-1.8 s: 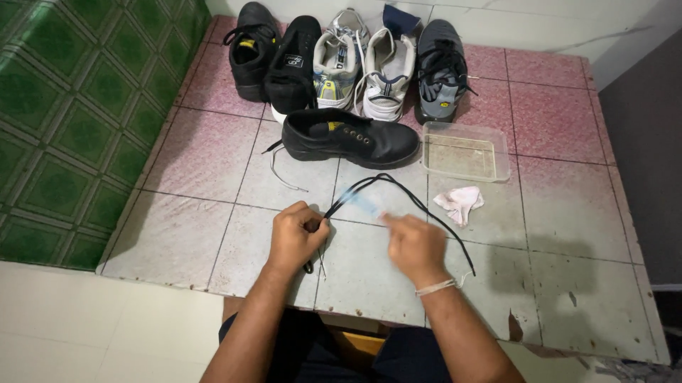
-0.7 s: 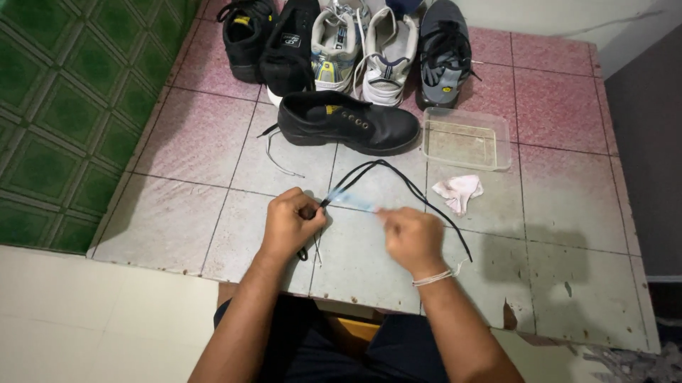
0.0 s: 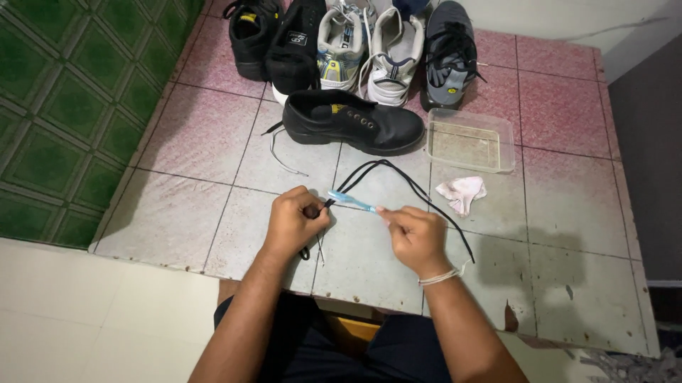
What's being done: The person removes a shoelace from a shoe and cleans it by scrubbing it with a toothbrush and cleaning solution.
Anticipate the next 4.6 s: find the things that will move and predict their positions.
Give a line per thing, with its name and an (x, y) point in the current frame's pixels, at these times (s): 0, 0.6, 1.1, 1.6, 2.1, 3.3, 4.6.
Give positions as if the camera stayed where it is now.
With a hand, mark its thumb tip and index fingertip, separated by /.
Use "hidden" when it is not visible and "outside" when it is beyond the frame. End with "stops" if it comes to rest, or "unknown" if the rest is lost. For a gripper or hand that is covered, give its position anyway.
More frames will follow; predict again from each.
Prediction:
blue toothbrush: (369, 207) (392, 189) (369, 207) (389, 190) (394, 186) (395, 186) (361, 209)
right hand: (391, 217)/(377, 216) (406, 203)/(394, 202) (389, 217)/(378, 215) (404, 206)/(395, 203) (407, 202)/(398, 197) (409, 203)/(402, 198) (387, 219)/(370, 218)

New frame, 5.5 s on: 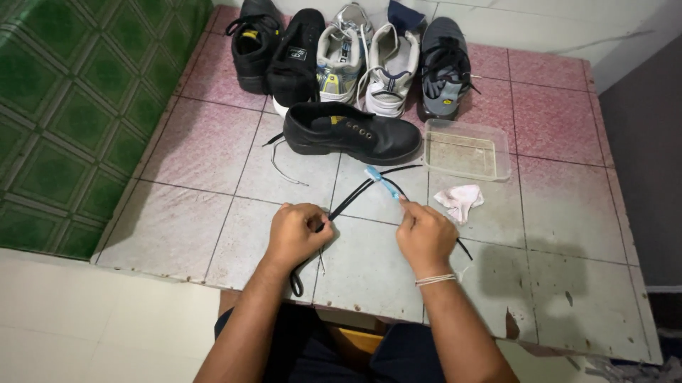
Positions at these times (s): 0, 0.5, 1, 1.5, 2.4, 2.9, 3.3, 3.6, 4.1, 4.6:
blue toothbrush: (396, 194) (392, 199) (363, 221) (389, 205) (397, 197) (370, 216) (367, 220) (387, 200) (363, 221) (403, 192)
left hand: (328, 225)/(324, 224) (328, 223)/(324, 222) (328, 224)/(323, 223) (326, 223)/(323, 223) (327, 224)/(324, 223) (328, 223)/(324, 223) (328, 224)/(324, 223) (328, 223)/(324, 222) (328, 225)/(324, 223) (335, 238)/(321, 233)
right hand: (412, 210)/(402, 206) (408, 216)/(396, 213) (385, 231)/(372, 231) (404, 219)/(396, 215) (404, 202)/(404, 209) (382, 224)/(385, 228) (382, 226)/(384, 232) (400, 204)/(400, 213) (377, 229)/(376, 230) (413, 204)/(412, 205)

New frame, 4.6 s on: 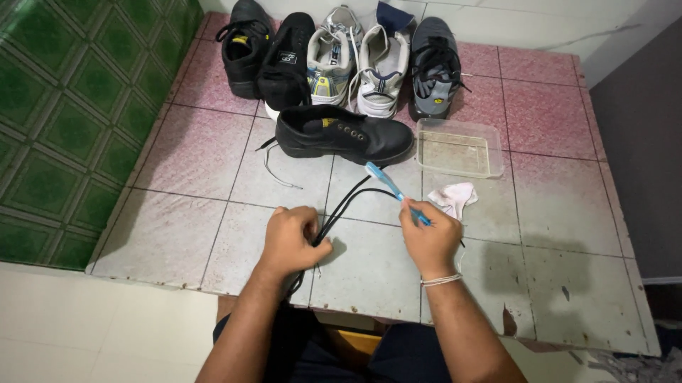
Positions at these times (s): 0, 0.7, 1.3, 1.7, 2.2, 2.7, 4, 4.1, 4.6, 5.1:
blue toothbrush: (397, 193) (390, 196) (367, 214) (363, 215) (381, 203) (383, 200) (382, 202) (363, 220) (389, 199) (386, 198)
black shoelace: (330, 220) (330, 214) (329, 217) (330, 218) (327, 219) (332, 212) (333, 212) (336, 207) (333, 213) (334, 214)
left hand: (331, 240)/(316, 236) (323, 225)/(318, 226) (324, 227)/(319, 228) (325, 228)/(320, 228) (331, 232)/(319, 215) (323, 223)/(321, 221) stops
right hand: (407, 204)/(406, 205) (397, 207)/(397, 213) (377, 220)/(381, 225) (374, 225)/(377, 226) (388, 212)/(390, 212) (394, 211)/(395, 213) (395, 211)/(394, 213) (381, 227)/(377, 227) (402, 212)/(398, 211) (400, 208)/(394, 209)

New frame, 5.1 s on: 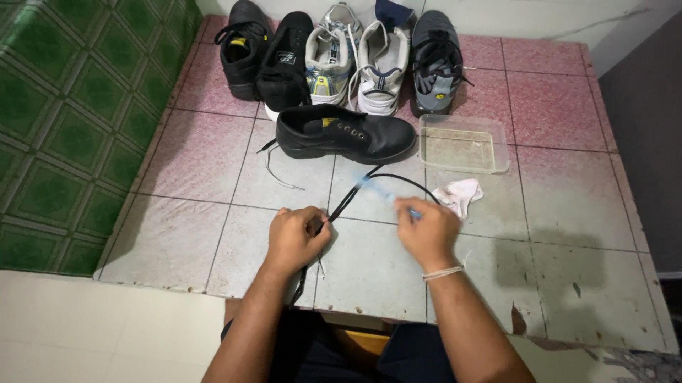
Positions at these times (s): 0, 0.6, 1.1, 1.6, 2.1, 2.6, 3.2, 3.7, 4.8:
blue toothbrush: (388, 196) (391, 194) (376, 204) (368, 213) (398, 190) (398, 191) (388, 201) (398, 190) (392, 194)
right hand: (403, 206)/(397, 207) (407, 206)/(401, 206) (391, 211)/(387, 218) (385, 222)/(379, 224) (413, 205)/(409, 201) (411, 204)/(405, 202) (405, 215)/(398, 214) (410, 203)/(406, 202) (409, 210)/(402, 208)

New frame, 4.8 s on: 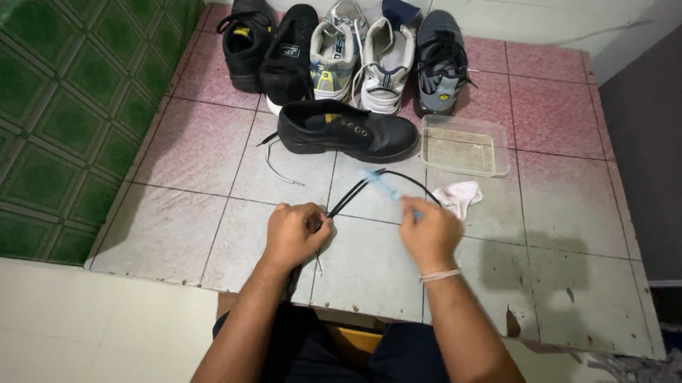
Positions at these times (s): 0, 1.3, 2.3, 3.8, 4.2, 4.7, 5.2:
blue toothbrush: (393, 194) (378, 210) (374, 216) (371, 218) (369, 218) (395, 189) (389, 193)
right hand: (410, 210)/(403, 207) (389, 221)/(384, 219) (383, 220)/(386, 218) (388, 224)/(390, 228) (389, 225)/(393, 231) (407, 199)/(408, 204) (403, 202)/(404, 210)

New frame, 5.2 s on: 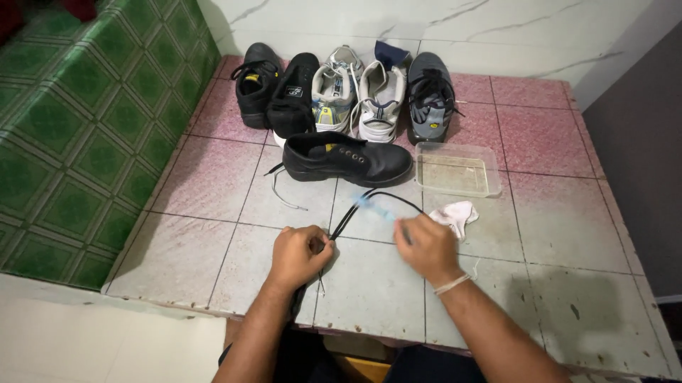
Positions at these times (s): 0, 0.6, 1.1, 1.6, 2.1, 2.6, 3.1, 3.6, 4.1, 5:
blue toothbrush: (386, 215) (383, 214) (387, 208) (366, 234) (377, 220) (380, 212) (377, 212) (383, 204) (366, 223) (381, 208)
black shoelace: (337, 232) (336, 233) (336, 232) (335, 235) (336, 232) (337, 221) stops
left hand: (331, 244)/(326, 244) (332, 244)/(325, 245) (332, 243)/(325, 245) (331, 245)/(325, 245) (331, 244)/(325, 244) (332, 229)/(328, 228) stops
right hand: (399, 224)/(401, 230) (395, 223)/(398, 230) (403, 219)/(402, 221) (385, 241)/(388, 246) (392, 229)/(394, 233) (395, 223)/(397, 226) (391, 219)/(394, 223) (398, 215)/(400, 220) (384, 230)/(388, 235) (395, 217)/(397, 221)

